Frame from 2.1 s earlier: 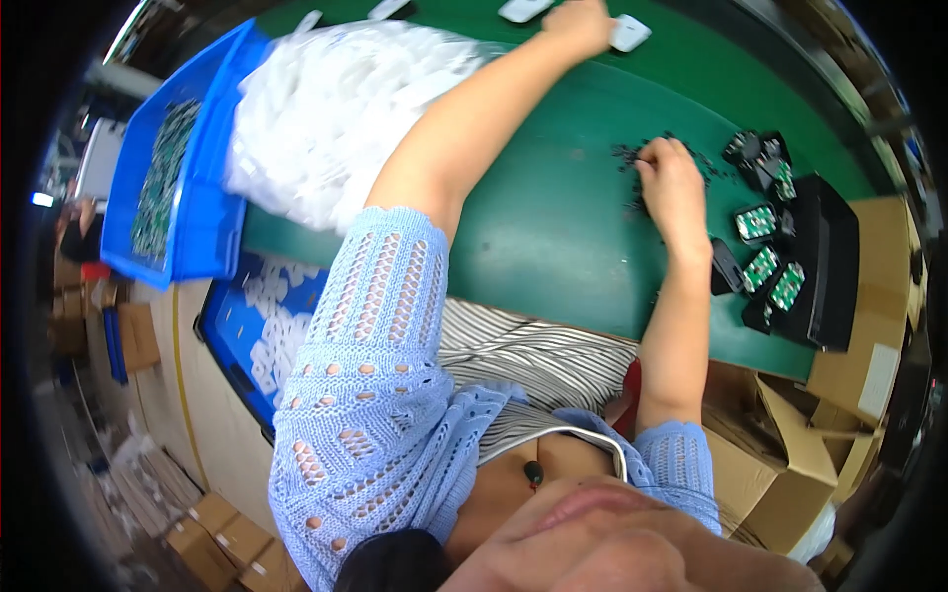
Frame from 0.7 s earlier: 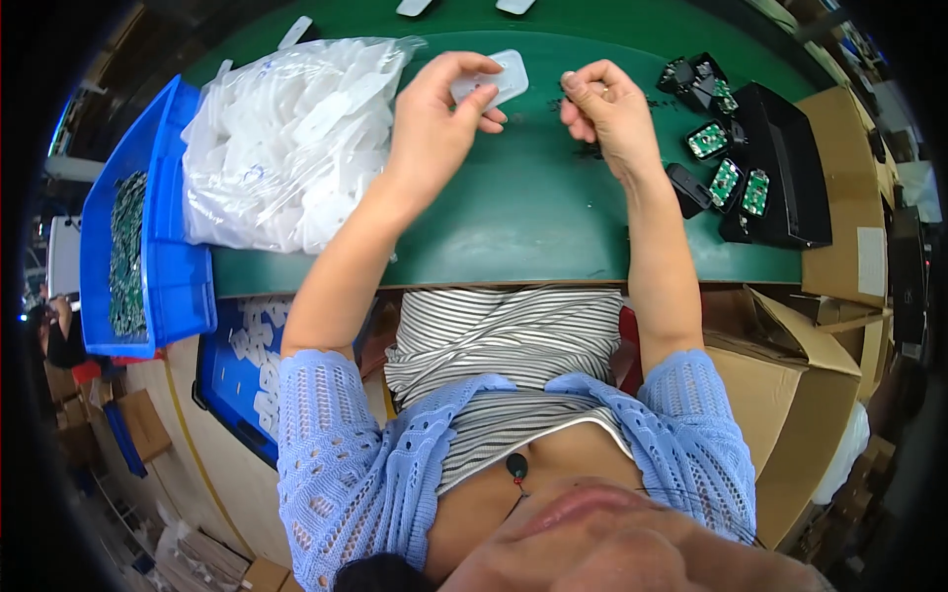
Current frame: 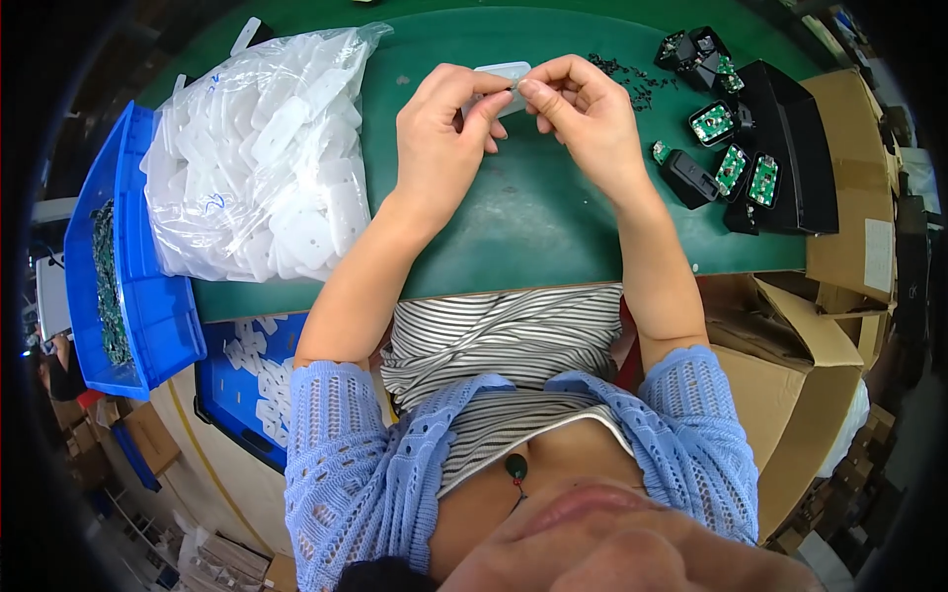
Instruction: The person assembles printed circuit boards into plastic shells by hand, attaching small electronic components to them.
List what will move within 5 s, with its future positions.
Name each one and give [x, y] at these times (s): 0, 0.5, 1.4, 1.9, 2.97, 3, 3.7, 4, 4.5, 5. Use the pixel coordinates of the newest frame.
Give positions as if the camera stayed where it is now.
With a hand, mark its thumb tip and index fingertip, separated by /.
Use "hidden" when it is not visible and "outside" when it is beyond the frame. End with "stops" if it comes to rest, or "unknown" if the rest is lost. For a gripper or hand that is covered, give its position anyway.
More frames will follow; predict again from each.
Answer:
white translucent plastic cover: [501, 86] [511, 74] [542, 105] [467, 169] [473, 200] stops
black plastic shell: [687, 178] [687, 178] [687, 178] [685, 169] [531, 212] [530, 212] [524, 220] [532, 223] [529, 214] [536, 235]
green circuit board: [661, 151] [661, 151] [661, 151] [656, 145] [559, 210] [556, 209] [553, 217] [531, 215] [527, 209] [532, 229]
small black button piece: [515, 84] [503, 87] [509, 105] [457, 153] hidden hidden [471, 177] [471, 177] [472, 167] [472, 160]
left hand: [505, 94]/[509, 89] [499, 92]/[497, 89] [498, 99]/[505, 104] [465, 118]/[469, 121] [498, 194]/[523, 159] [493, 193]/[523, 160] [500, 209]/[525, 162] [498, 215]/[529, 176] [524, 199]/[527, 161] [534, 220]/[551, 170]
right hand: [526, 83]/[529, 83] [517, 90]/[531, 88] [515, 114]/[534, 101] [675, 168]/[693, 145] [580, 213]/[585, 192] [573, 215]/[577, 193] [557, 220]/[569, 216] [543, 223]/[548, 219] [546, 232]/[546, 171] [544, 254]/[558, 190]

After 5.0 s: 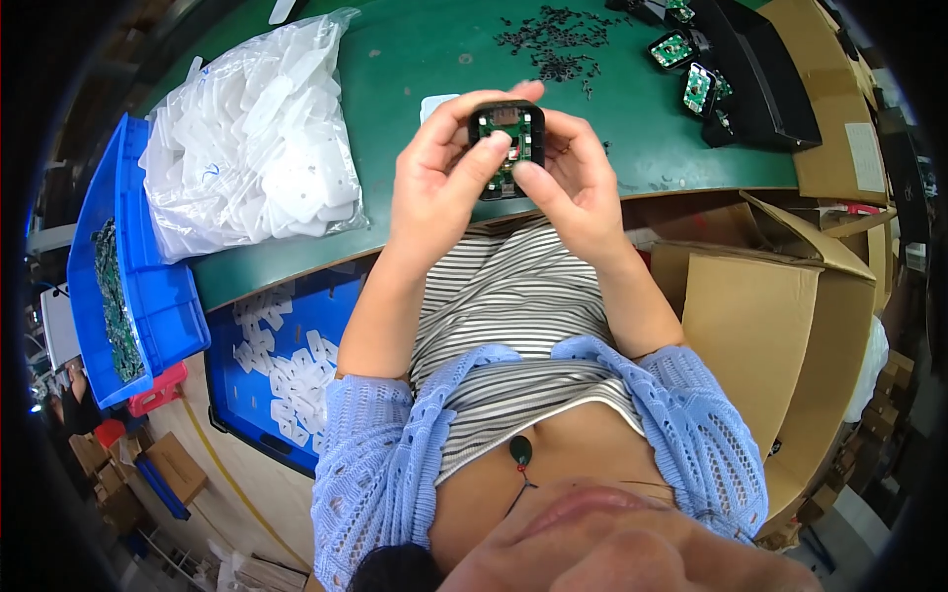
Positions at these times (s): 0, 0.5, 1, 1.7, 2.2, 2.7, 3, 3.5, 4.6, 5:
white translucent plastic cover: [436, 108] [452, 113] [471, 126] [471, 88] [470, 62] outside outside outside stops
black plastic shell: [507, 145] [571, 77] [500, 94] [466, 127] [473, 80] outside outside outside hidden hidden
green circuit board: [505, 148] [571, 77] hidden hidden hidden hidden hidden hidden hidden hidden
small black button piece: [445, 111] [446, 110] [480, 122] hidden hidden hidden hidden hidden hidden hidden
small black button piece: hidden hidden hidden hidden hidden hidden hidden hidden [486, 19] [462, 41]
left hand: [501, 132]/[510, 88] [468, 118]/[427, 73] [430, 131]/[437, 84] [419, 152]/[456, 115] [453, 66]/[438, 50] outside outside [255, 45]/[246, 44] [451, 36]/[453, 17] [454, 48]/[457, 37]
right hand: [519, 168]/[523, 111] [611, 87]/[586, 61] [522, 96]/[516, 72] [482, 131]/[465, 113] outside [536, 67]/[541, 50] [518, 51]/[523, 48] [552, 18]/[548, 13] [498, 12]/[491, 9] [474, 37]/[473, 32]

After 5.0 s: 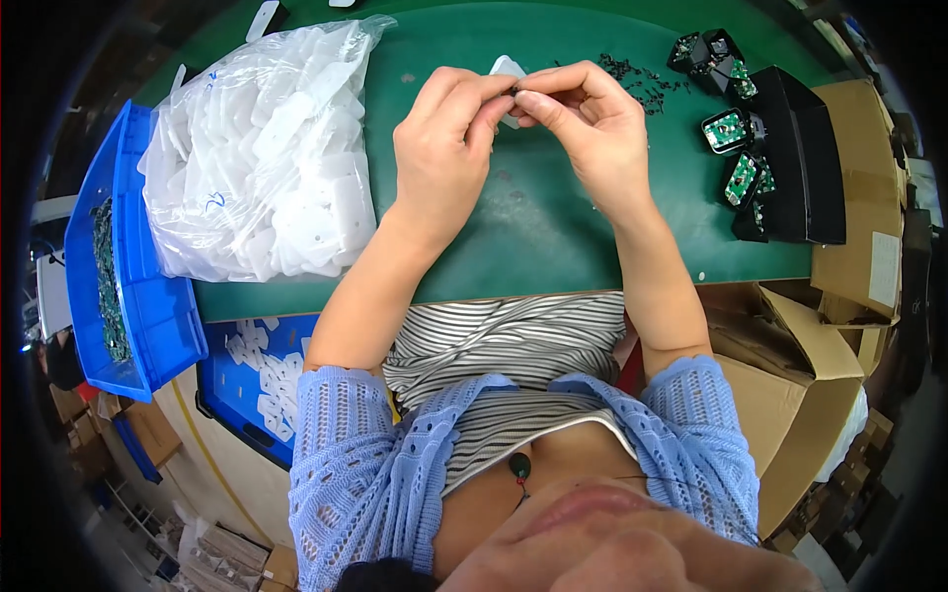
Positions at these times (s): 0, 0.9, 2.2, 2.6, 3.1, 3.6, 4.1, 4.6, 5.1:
white translucent plastic cover: [508, 86] [497, 91] [512, 79] [515, 84] [546, 109] [514, 126] [497, 146] [500, 142] [511, 226]
black shell with circuit board: hidden hidden hidden hidden hidden hidden hidden [602, 105] [576, 213]
small black button piece: [514, 92] [498, 99] [510, 90] [514, 97] [519, 107] [500, 108] [479, 130] [494, 125] [517, 205]
left hand: [503, 97]/[509, 85] [491, 94]/[485, 63] [503, 95]/[502, 86] [508, 97]/[501, 95] [515, 109]/[515, 105] [483, 86]/[490, 85] [512, 140]/[472, 95] [482, 148]/[487, 86] [478, 215]/[505, 164]
right hand: [529, 91]/[528, 83] [505, 110]/[512, 99] [528, 97]/[530, 92] [519, 98]/[527, 95] [523, 111]/[545, 98] [672, 27]/[703, 17] [706, 41]/[716, 45] [624, 106]/[622, 42] [570, 222]/[584, 188]

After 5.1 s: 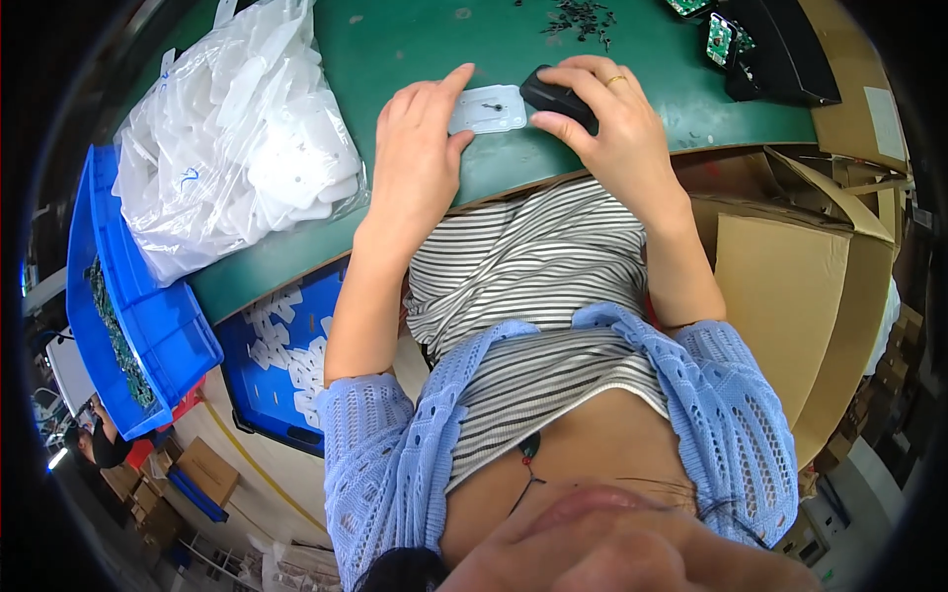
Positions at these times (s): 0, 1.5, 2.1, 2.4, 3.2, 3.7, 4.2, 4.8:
white translucent plastic cover: [487, 108] [506, 2] outside outside outside hidden hidden hidden
black shell with circuit board: [558, 99] outside outside outside outside hidden hidden hidden
white translucent plastic cover: hidden hidden hidden hidden hidden outside [471, 4] [488, 14]
left hand: [459, 129]/[470, 68] [476, 20]/[454, 9] outside outside [140, 166]/[137, 145] outside [462, 5]/outside [478, 4]/outside
right hand: [555, 108]/[558, 70] outside outside outside outside outside outside outside

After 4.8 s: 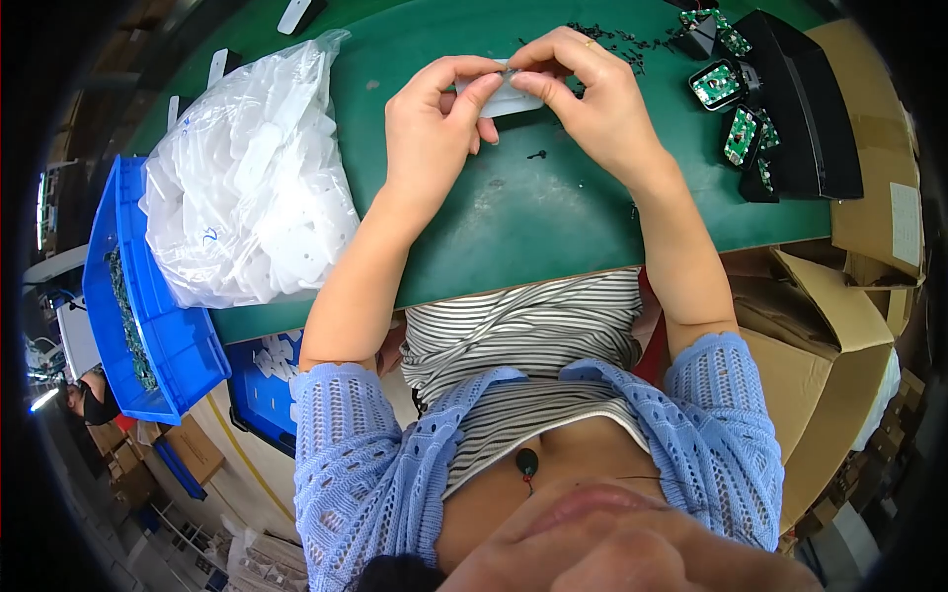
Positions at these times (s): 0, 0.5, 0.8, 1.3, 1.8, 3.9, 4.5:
white translucent plastic cover: [504, 95] [502, 61] [511, 56] [500, 59] [509, 69] [492, 192] hidden
black shell with circuit board: hidden hidden hidden hidden hidden [541, 179] [481, 191]
small black button piece: [507, 70] [498, 67] [504, 70] hidden hidden [503, 190] hidden
left hand: [494, 83]/[501, 75] [489, 76]/[488, 70] [503, 83]/[499, 78] [491, 78]/[477, 80] [496, 78]/[492, 73] [461, 203]/[473, 159] [426, 209]/[467, 173]
right hand: [520, 73]/[520, 65] [520, 79]/[525, 78] [522, 71]/[527, 70] [503, 80]/[523, 82] [511, 80]/[528, 60] [546, 192]/[554, 156] [489, 210]/[479, 181]

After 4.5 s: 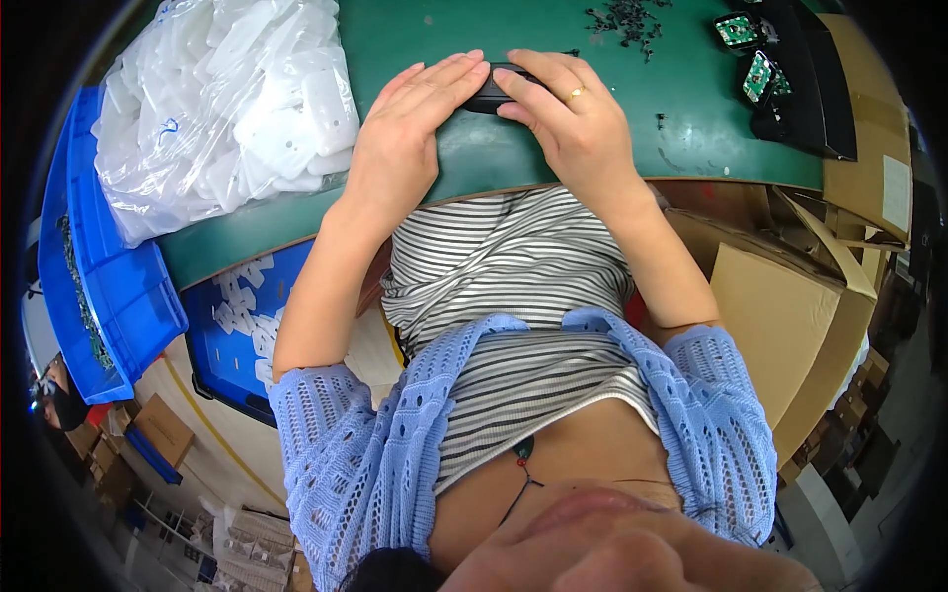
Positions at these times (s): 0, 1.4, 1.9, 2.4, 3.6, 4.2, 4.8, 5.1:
white translucent plastic cover: hidden [540, 102] hidden hidden outside outside stops
black shell with circuit board: [501, 87] [531, 75] [538, 85] [544, 86] outside outside stops
white translucent plastic cover: hidden hidden hidden hidden hidden hidden [103, 90] outside
left hand: [431, 106]/[486, 67] [492, 95]/[497, 49] [485, 92]/[513, 59] [508, 99]/[517, 61] outside outside [137, 90]/[129, 95] [311, 4]/outside
right hand: [506, 109]/[501, 74] [543, 80]/[525, 42] [559, 87]/[555, 48] [551, 85]/[545, 50] [590, 20]/[598, 0] outside outside outside

